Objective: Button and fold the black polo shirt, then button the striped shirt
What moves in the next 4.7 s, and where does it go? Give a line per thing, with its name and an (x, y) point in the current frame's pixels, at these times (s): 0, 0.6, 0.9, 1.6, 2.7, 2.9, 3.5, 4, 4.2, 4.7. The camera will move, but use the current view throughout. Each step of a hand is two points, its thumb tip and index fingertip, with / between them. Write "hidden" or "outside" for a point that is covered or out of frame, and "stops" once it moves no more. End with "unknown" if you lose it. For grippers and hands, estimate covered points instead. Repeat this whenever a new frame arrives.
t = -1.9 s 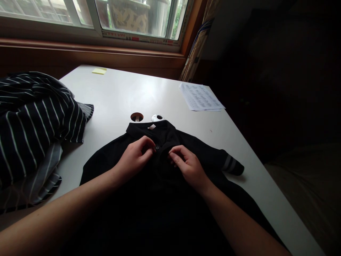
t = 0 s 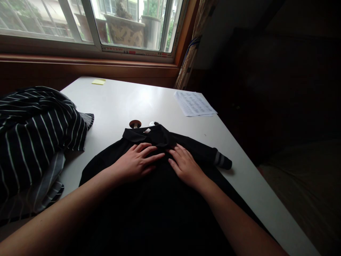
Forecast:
black polo shirt: (160, 191) (157, 203) (158, 206) (159, 205) (157, 188) (157, 186) stops
left hand: (155, 168)/(166, 155) (151, 182)/(162, 165) (142, 195)/(156, 179) (140, 184)/(151, 176) (151, 157)/(155, 156) (151, 157)/(154, 157) (153, 156)/(154, 156) (155, 158)/(154, 158) stops
right hand: (171, 160)/(167, 151) (170, 176)/(165, 159) (172, 177)/(169, 164) (169, 152)/(166, 156) (162, 158)/(163, 148) (158, 160)/(162, 156) (165, 156)/(168, 146) (161, 159)/(162, 150) stops

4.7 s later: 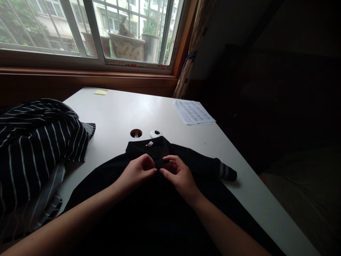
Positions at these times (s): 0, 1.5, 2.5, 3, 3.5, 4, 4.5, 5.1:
right hand: (162, 170)/(164, 159) (160, 176)/(161, 156) (161, 176)/(161, 157) (164, 170)/(166, 166) (161, 172)/(158, 169) (163, 173)/(156, 168) (163, 175)/(154, 170) (163, 177)/(152, 171)

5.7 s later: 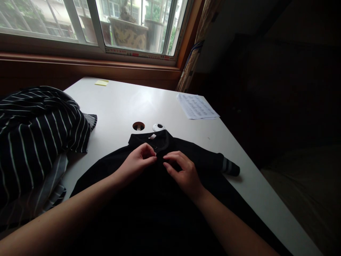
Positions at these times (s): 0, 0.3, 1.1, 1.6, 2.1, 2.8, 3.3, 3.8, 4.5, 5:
left hand: (158, 158)/(155, 156) (158, 158)/(155, 155) (157, 160)/(157, 157) (162, 161)/(156, 156) (161, 163)/(156, 159) (156, 166)/(156, 163) (157, 167)/(155, 165) stops
right hand: (167, 164)/(164, 159) (166, 165)/(161, 159) (166, 168)/(157, 160) (165, 167)/(160, 156) (164, 164)/(164, 163) (164, 167)/(164, 168) stops

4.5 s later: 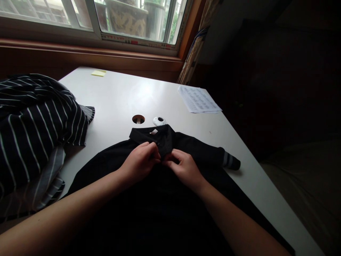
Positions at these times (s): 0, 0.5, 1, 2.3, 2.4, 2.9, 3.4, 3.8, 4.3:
black polo shirt: (162, 188) (162, 188) (162, 188) (160, 190) (160, 191) (158, 196) (158, 197) (157, 199) (156, 202)
left hand: (157, 159)/(156, 160) (158, 159)/(154, 158) (158, 155)/(154, 153) (148, 146)/(148, 136) (147, 146)/(148, 137) (154, 168)/(162, 166) (146, 159)/(159, 157) stops
right hand: (166, 162)/(165, 163) (165, 161)/(166, 162) (170, 152)/(169, 153) (164, 188)/(157, 164) (167, 192)/(159, 169) (173, 206)/(165, 181) (179, 211)/(172, 184) (171, 207)/(164, 181) (174, 235)/(155, 218)

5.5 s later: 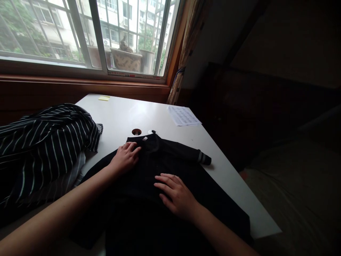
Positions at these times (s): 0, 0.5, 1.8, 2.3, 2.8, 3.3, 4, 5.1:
black polo shirt: (153, 193) (154, 191) (152, 179) stops
left hand: (137, 156)/(142, 148) (139, 148)/(142, 141) (144, 151)/(146, 150) (147, 149)/(147, 148) (149, 148)/(150, 147) (148, 153)/(151, 151) stops
right hand: (162, 197)/(155, 185) (163, 159)/(158, 150) (158, 150)/(157, 149) (158, 144)/(159, 143) (156, 146)/(158, 141) (158, 145)/(160, 139) (155, 148)/(157, 141) (153, 150)/(153, 143)

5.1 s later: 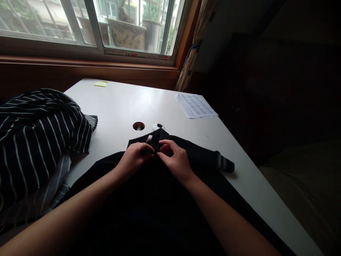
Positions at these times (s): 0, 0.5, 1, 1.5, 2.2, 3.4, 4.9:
right hand: (159, 154)/(159, 143) (157, 154)/(159, 143) (159, 152)/(158, 143) (157, 155)/(157, 144) (156, 156)/(156, 145) (159, 157)/(159, 145) (161, 158)/(156, 155)

